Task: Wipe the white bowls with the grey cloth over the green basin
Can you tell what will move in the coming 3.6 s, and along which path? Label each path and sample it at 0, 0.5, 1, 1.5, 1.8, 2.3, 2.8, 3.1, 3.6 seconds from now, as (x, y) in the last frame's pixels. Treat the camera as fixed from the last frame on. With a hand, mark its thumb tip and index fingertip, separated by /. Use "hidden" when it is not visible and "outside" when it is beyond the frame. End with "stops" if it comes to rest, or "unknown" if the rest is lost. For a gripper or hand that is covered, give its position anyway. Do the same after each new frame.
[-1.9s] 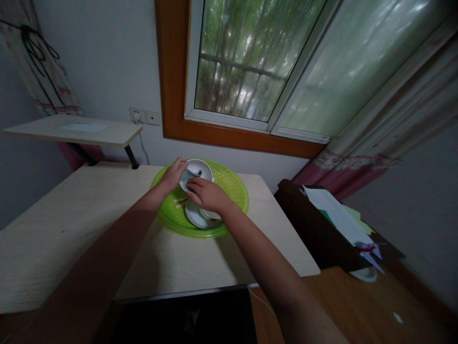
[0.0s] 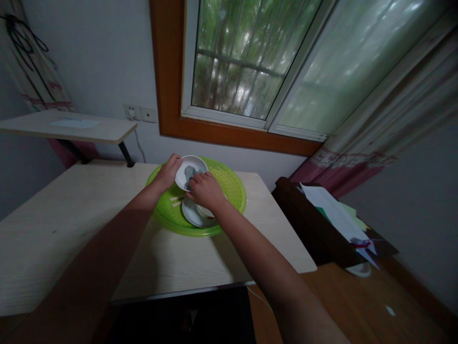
grey cloth: (190, 175) (192, 169) (191, 175) (194, 169) (195, 167) (186, 175) (195, 162) (205, 166) (217, 166)
left hand: (182, 160)/(182, 165) (185, 161)/(184, 167) (185, 162)/(184, 165) (186, 164)/(186, 167) (183, 161)/(183, 162) (181, 159)/(180, 156) (179, 157)/(179, 156) (179, 157)/(179, 156) (177, 156)/(180, 160)
right hand: (188, 192)/(192, 186) (189, 194)/(183, 174) (192, 187)/(192, 187) (190, 194)/(185, 174) (193, 187)/(195, 180) (184, 194)/(182, 183) (192, 185)/(195, 168) (210, 167)/(207, 159) (220, 166)/(222, 157)

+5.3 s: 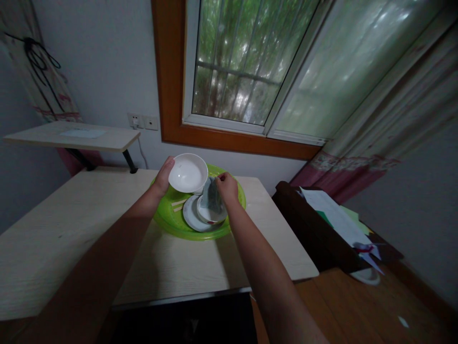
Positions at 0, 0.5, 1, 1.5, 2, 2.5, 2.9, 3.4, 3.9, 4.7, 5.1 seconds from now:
grey cloth: (213, 196) (213, 194) (215, 180) (208, 187) (200, 191) (199, 191) (217, 181) (196, 177) (191, 181) (193, 182) (193, 176)
left hand: (173, 161)/(179, 165) (178, 162)/(180, 167) (181, 164)/(182, 169) (184, 168)/(185, 170) (185, 168)/(185, 171) (184, 167)/(184, 169) (180, 164)/(181, 167) (181, 164)/(182, 166) (181, 165)/(181, 164) (182, 166)/(185, 163) (183, 167)/(186, 171)
right hand: (219, 179)/(218, 178) (223, 177)/(222, 179) (225, 167)/(229, 166) (217, 169)/(219, 167) (205, 180)/(208, 170) (208, 178)/(213, 178) (227, 167)/(231, 170) (189, 189)/(191, 186) (183, 198)/(183, 190) (190, 202)/(187, 191) (186, 205)/(182, 188)

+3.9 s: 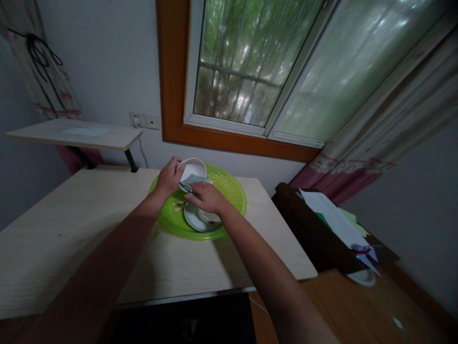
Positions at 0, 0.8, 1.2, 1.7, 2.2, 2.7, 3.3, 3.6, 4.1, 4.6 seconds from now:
grey cloth: (193, 181) (195, 182) (195, 176) (195, 178) (188, 185) (194, 177) (185, 186) (186, 184) (193, 178) (187, 187)
left hand: (183, 165)/(183, 164) (184, 166)/(187, 163) (185, 166)/(188, 171) (186, 166)/(188, 172) (184, 166)/(186, 172) (187, 167)/(189, 172) (184, 165)/(185, 173) (185, 167)/(188, 172) (188, 167)/(189, 172) (184, 165)/(187, 167)
right hand: (185, 198)/(185, 190) (192, 202)/(188, 191) (188, 205)/(184, 187) (194, 193)/(195, 180) (191, 200)/(185, 190) (190, 198)/(190, 177) (192, 194)/(192, 193) (190, 196)/(182, 188) (194, 195)/(190, 177) (187, 201)/(185, 188)

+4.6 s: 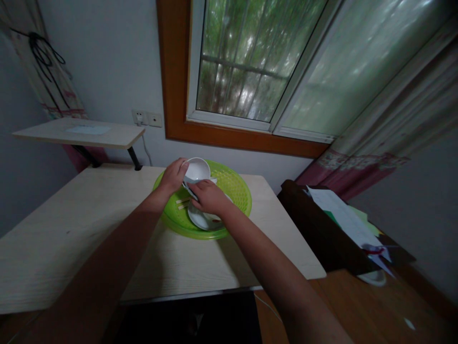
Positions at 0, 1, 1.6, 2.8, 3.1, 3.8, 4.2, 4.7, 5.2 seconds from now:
grey cloth: (190, 184) (195, 179) (192, 183) (206, 170) (205, 170) (193, 184) (196, 177) (201, 172) (194, 179)
right hand: (191, 199)/(188, 186) (189, 191)/(195, 189) (187, 198)/(188, 189) (201, 185)/(201, 185) (202, 184)/(202, 184) (192, 198)/(187, 185) (188, 197)/(187, 184) (198, 191)/(195, 181) (187, 202)/(186, 182)

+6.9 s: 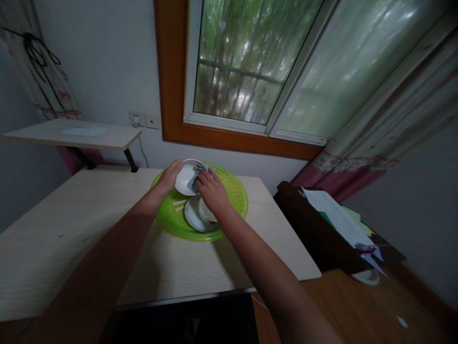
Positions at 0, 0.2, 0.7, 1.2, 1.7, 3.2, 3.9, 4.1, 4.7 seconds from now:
grey cloth: (199, 173) (197, 177) (189, 181) (190, 180) (198, 173) (193, 179) stops
right hand: (198, 185)/(196, 185) (198, 188)/(196, 188) (185, 207)/(180, 185) (188, 197)/(187, 186) (198, 184)/(196, 180) (184, 200)/(187, 191) (193, 204)/(183, 187) (192, 207)/(180, 185) (194, 190)/(192, 188)

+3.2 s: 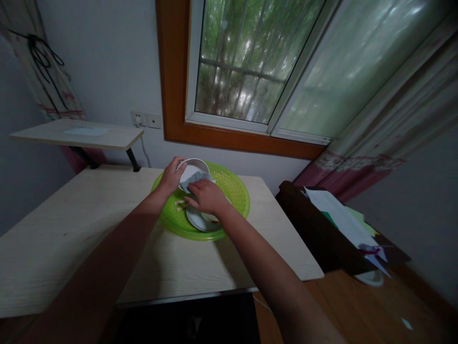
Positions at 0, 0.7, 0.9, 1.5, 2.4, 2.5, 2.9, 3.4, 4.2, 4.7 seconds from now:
right hand: (186, 200)/(189, 190) (195, 203)/(185, 186) (194, 206)/(182, 185) (196, 189)/(194, 188) (194, 196)/(192, 189) (189, 202)/(186, 189) (184, 200)/(183, 187) (188, 190)/(194, 185) (185, 202)/(184, 186) (199, 186)/(197, 185)

